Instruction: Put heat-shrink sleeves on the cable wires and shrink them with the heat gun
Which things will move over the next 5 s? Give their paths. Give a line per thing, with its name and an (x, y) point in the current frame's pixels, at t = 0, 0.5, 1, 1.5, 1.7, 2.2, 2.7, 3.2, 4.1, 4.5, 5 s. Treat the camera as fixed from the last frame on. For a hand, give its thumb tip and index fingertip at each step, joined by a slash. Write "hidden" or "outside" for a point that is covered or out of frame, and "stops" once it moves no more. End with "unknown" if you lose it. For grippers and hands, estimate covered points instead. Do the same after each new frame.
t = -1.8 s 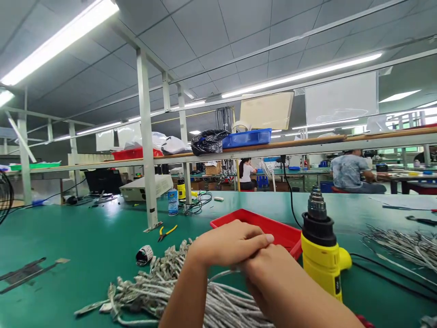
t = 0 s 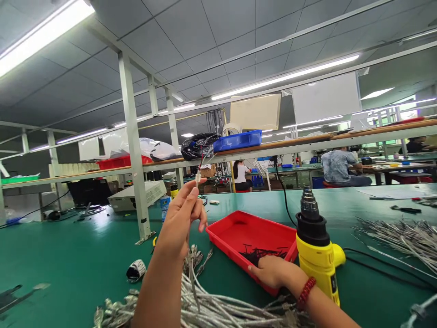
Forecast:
silver braided cable with exposed wires: (193, 196) (194, 205) (195, 202) (203, 197) (209, 197) (202, 198) (229, 205) (236, 209) stops
black heat-shrink sleeve: hidden hidden hidden (263, 211) (285, 202) (303, 188) (282, 195) (267, 202) (268, 203) (268, 202) (262, 204)
left hand: (200, 186)/(205, 184) (205, 194)/(205, 184) (202, 183)/(207, 200) (208, 186)/(213, 211) (217, 189)/(213, 213) (210, 187)/(216, 207) (238, 197)/(246, 213) (244, 202)/(259, 207) (246, 199)/(261, 205) (246, 200)/(261, 205) (245, 201)/(260, 200)
right hand: (248, 269)/(260, 275) (250, 254)/(256, 255) (255, 243)/(249, 234) (270, 209)/(272, 206) (289, 198)/(298, 193) (311, 186)/(312, 184) (287, 192)/(288, 191) (277, 198)/(276, 197) (278, 195)/(279, 194) (277, 195)/(277, 194) (272, 201)/(271, 198)

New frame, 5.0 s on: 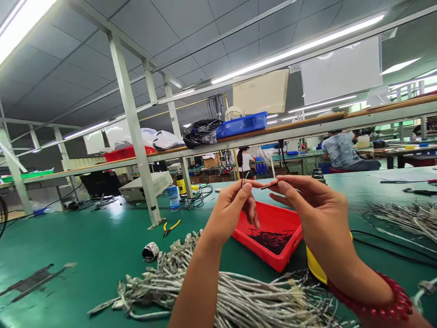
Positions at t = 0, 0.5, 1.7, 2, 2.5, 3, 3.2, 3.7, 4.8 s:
silver braided cable with exposed wires: (242, 190) (241, 191) (239, 184) (240, 181) (257, 187) (261, 192) (267, 194) (269, 199) (262, 197)
black heat-shrink sleeve: (269, 186) (278, 185) (274, 180) (272, 180) (270, 185) (275, 183) (283, 178) (282, 183) (270, 192)
left hand: (251, 183)/(267, 183) (251, 183)/(270, 184) (251, 178)/(264, 182) (251, 176)/(262, 179) (263, 178)/(264, 197) (270, 198)/(261, 213) (274, 195)/(263, 220) (276, 198)/(267, 221) (268, 198)/(263, 214)
right hand: (280, 182)/(279, 179) (288, 177)/(286, 176) (281, 178)/(282, 176) (277, 182)/(282, 179) (271, 186)/(275, 174) (268, 187)/(272, 186) (277, 182)/(279, 179) (272, 194)/(281, 191) (269, 196)/(271, 190)

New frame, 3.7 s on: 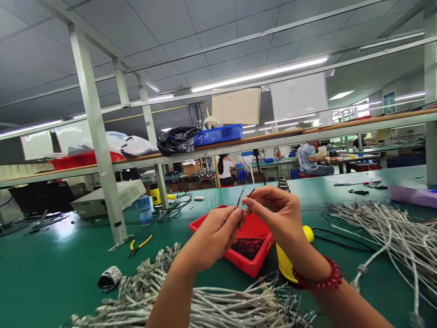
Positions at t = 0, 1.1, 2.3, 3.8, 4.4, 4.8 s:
black heat-shrink sleeve: (249, 194) (240, 203) (246, 197) stops
left hand: (245, 207)/(238, 230) (239, 208)/(235, 224) (239, 211)/(236, 227) (240, 214)/(238, 221) (239, 213)/(237, 225) (238, 214)/(236, 228)
right hand: (241, 205)/(249, 201) (239, 206)/(240, 200) (234, 213)/(241, 212) stops

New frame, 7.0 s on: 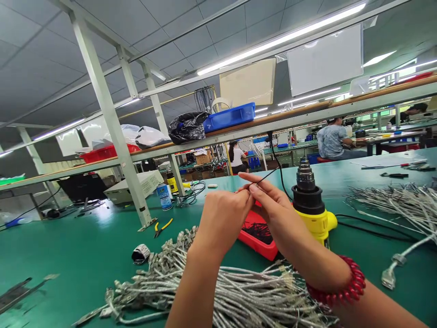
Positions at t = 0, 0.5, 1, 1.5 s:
silver braided cable with exposed wires: (247, 190) (246, 189) (241, 194) (238, 192)
black heat-shrink sleeve: (265, 177) (255, 172) (244, 174) (242, 174)
left hand: (249, 191)/(243, 207) (252, 191)/(240, 224) (246, 192)/(243, 238) (241, 190)/(231, 235)
right hand: (247, 186)/(241, 180) (249, 188)/(229, 189) (243, 198)/(221, 207) (228, 213)/(216, 214)

